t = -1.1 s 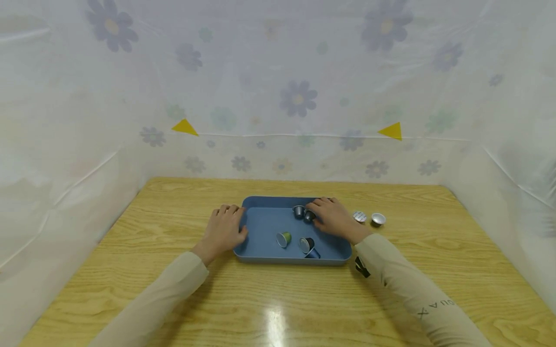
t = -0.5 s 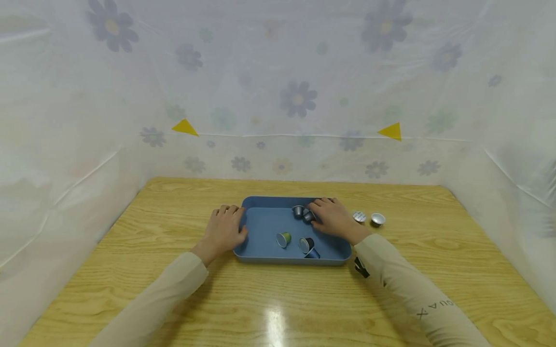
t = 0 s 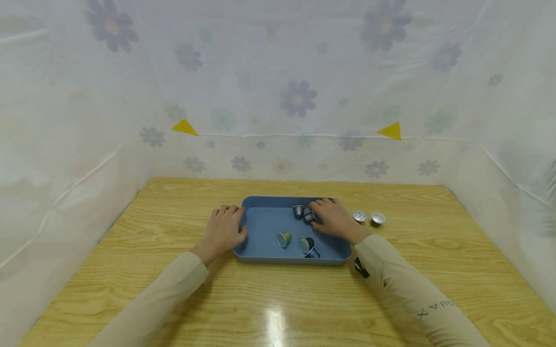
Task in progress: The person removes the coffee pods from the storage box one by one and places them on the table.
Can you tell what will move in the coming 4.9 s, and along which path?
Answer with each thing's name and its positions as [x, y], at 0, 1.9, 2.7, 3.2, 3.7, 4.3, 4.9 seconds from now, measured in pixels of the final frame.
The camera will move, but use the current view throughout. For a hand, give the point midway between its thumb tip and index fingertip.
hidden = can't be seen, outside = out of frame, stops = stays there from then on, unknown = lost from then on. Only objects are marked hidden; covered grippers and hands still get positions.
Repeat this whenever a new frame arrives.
dark metallic coffee pod: [309, 217] [319, 220] [329, 217] [343, 214] [359, 213] [378, 212] [391, 212]
right hand: [312, 217] [319, 221] [329, 219] [339, 213] [356, 213] [376, 214] [390, 216]

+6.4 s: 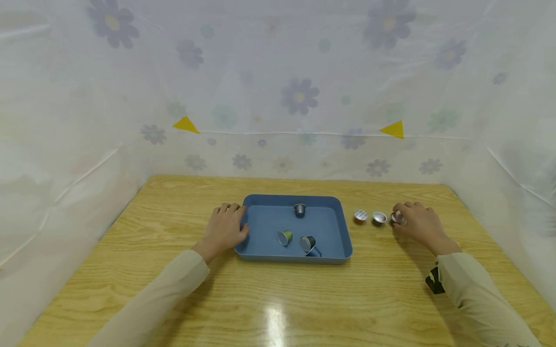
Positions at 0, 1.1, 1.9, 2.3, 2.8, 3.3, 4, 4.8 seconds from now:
right hand: [397, 221] [382, 215] [357, 218] [346, 222] [333, 230] [322, 235] [310, 238] [306, 242]

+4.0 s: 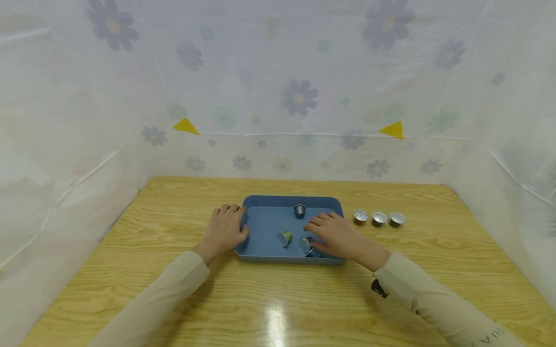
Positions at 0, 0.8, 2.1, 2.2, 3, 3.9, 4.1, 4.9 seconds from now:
black coffee pod: [308, 244] [306, 244] [304, 243] [304, 242] [304, 238] [308, 231] [312, 229] [328, 220]
right hand: [309, 239] [305, 243] [303, 245] [302, 244] [303, 240] [307, 230] [311, 229] [325, 221]

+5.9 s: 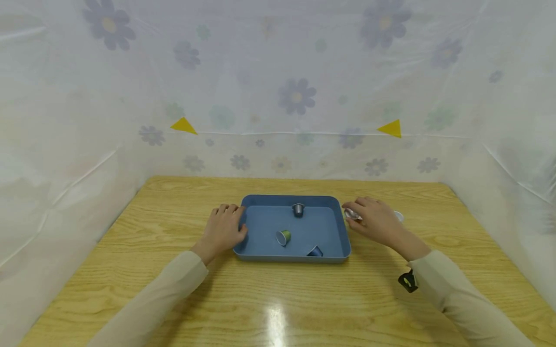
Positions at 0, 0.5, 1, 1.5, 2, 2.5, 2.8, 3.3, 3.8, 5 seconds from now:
black coffee pod: [353, 215] [358, 220] [359, 223] stops
right hand: [348, 215] [354, 222] [357, 227] [358, 228] [358, 228] [359, 227] [359, 227] [358, 224] [354, 222] [324, 237]

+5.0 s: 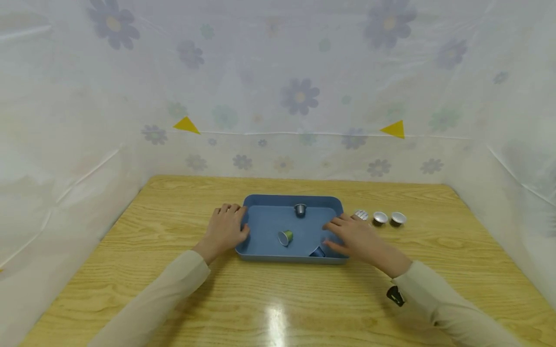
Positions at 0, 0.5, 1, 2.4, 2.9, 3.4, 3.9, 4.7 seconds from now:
blue coffee pod: [318, 253] [318, 253] [318, 253] [315, 248] [314, 246] [313, 246] [313, 246] [319, 237]
right hand: [326, 238] [318, 245] [316, 248] [313, 251] [314, 249] [313, 250] [313, 250] [317, 241]

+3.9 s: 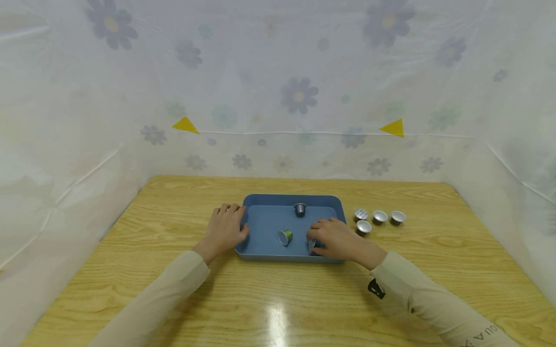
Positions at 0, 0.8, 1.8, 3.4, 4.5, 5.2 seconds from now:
blue coffee pod: [313, 246] [319, 237] [332, 220] [371, 213] [379, 224] [381, 228]
right hand: [312, 249] [317, 240] [328, 222] [368, 214] [378, 225] [378, 228]

